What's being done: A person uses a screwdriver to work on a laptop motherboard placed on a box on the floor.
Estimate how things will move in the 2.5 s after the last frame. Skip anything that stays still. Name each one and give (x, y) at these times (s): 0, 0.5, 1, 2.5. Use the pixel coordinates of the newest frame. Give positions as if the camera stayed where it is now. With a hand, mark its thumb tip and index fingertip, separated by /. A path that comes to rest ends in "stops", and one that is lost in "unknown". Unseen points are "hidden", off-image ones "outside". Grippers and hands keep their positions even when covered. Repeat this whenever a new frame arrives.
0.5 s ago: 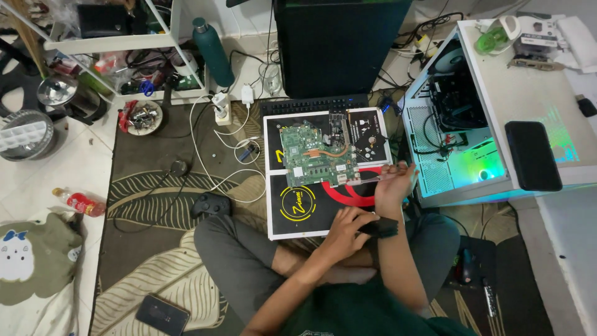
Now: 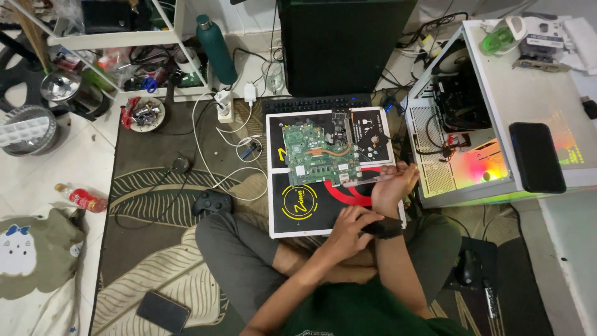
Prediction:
left hand: (374, 232)/(384, 217) (376, 230)/(382, 212) (373, 232)/(378, 215) (366, 228)/(371, 216)

